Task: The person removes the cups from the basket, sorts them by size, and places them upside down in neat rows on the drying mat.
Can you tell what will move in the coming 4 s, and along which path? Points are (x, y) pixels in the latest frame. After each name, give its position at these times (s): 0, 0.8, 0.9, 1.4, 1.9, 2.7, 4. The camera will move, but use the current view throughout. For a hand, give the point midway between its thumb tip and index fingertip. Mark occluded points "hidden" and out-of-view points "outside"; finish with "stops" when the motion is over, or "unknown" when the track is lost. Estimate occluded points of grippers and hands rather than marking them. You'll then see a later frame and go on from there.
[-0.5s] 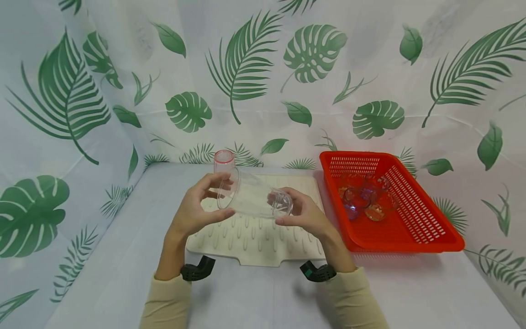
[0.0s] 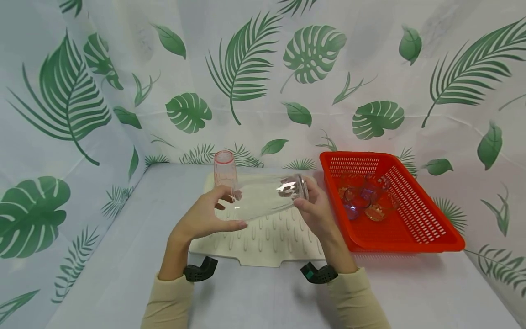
tall clear glass: (263, 196) (290, 204) (292, 204) (287, 204) (285, 203) (271, 191) (262, 178)
left hand: (253, 209) (268, 214) (266, 211) (244, 218) (220, 229) (212, 236) (210, 236)
right hand: (299, 187) (306, 185) (306, 185) (299, 186) (297, 184) (279, 174) (272, 163)

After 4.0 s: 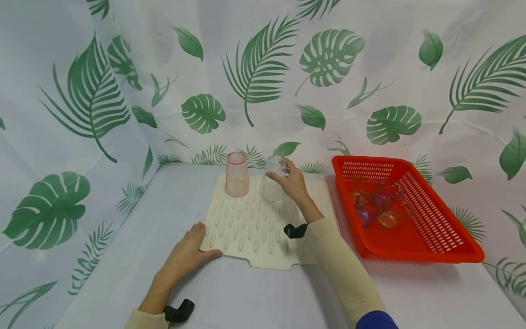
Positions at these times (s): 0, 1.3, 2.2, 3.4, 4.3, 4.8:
right hand: (284, 165) (307, 168) (354, 183) (373, 200) (377, 208) (377, 216)

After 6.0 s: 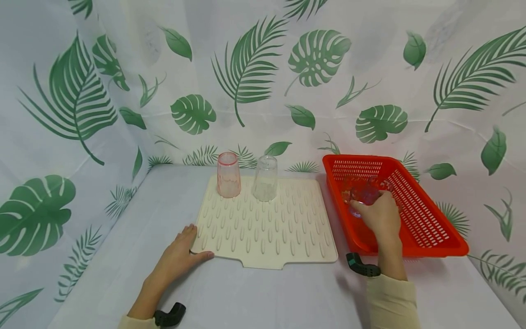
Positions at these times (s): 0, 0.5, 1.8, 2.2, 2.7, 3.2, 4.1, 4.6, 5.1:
small blue-tinted glass: (362, 200) (367, 188) (342, 185) (331, 186) (318, 190) (302, 195) (280, 209) (275, 213) (274, 214)
right hand: (373, 197) (378, 183) (352, 178) (343, 181) (329, 185) (312, 192) (290, 207) (285, 210) (283, 212)

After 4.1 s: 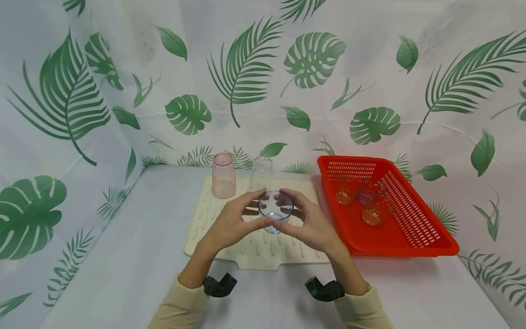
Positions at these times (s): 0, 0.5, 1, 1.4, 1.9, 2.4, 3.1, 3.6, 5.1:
small blue-tinted glass: (275, 210) (271, 214) (270, 214) (268, 213) (265, 208) (276, 205) (277, 208) (280, 209) (261, 202)
left hand: (278, 205) (280, 208) (278, 210) (276, 207) (269, 204) (270, 208) (276, 220) (277, 220) (212, 240)
right hand: (285, 208) (280, 211) (278, 213) (272, 224) (279, 220) (293, 206) (296, 202) (297, 203) (274, 193)

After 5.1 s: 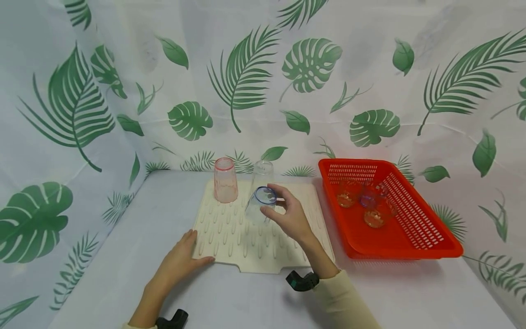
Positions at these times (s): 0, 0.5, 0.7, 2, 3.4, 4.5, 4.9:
small blue-tinted glass: (261, 205) (236, 210) (230, 212) (224, 208) stops
right hand: (274, 196) (249, 201) (242, 202) (234, 200) (243, 198) (271, 183) (294, 174)

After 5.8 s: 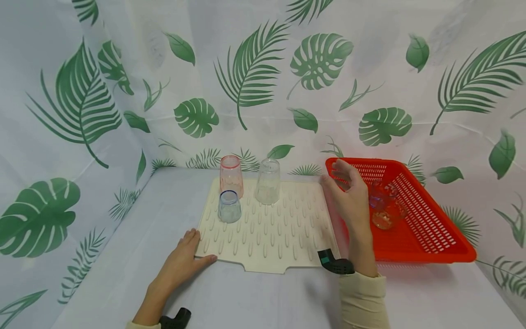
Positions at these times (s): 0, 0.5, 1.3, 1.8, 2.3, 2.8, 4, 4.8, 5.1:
amber-tinted glass: (386, 217) (386, 217) (386, 217) (386, 217) (386, 217) (386, 217) (385, 215) (376, 215) (374, 214)
right hand: (338, 168) (341, 168) (348, 168) (371, 168) (392, 177) (405, 188) (395, 205) (387, 208) (384, 216)

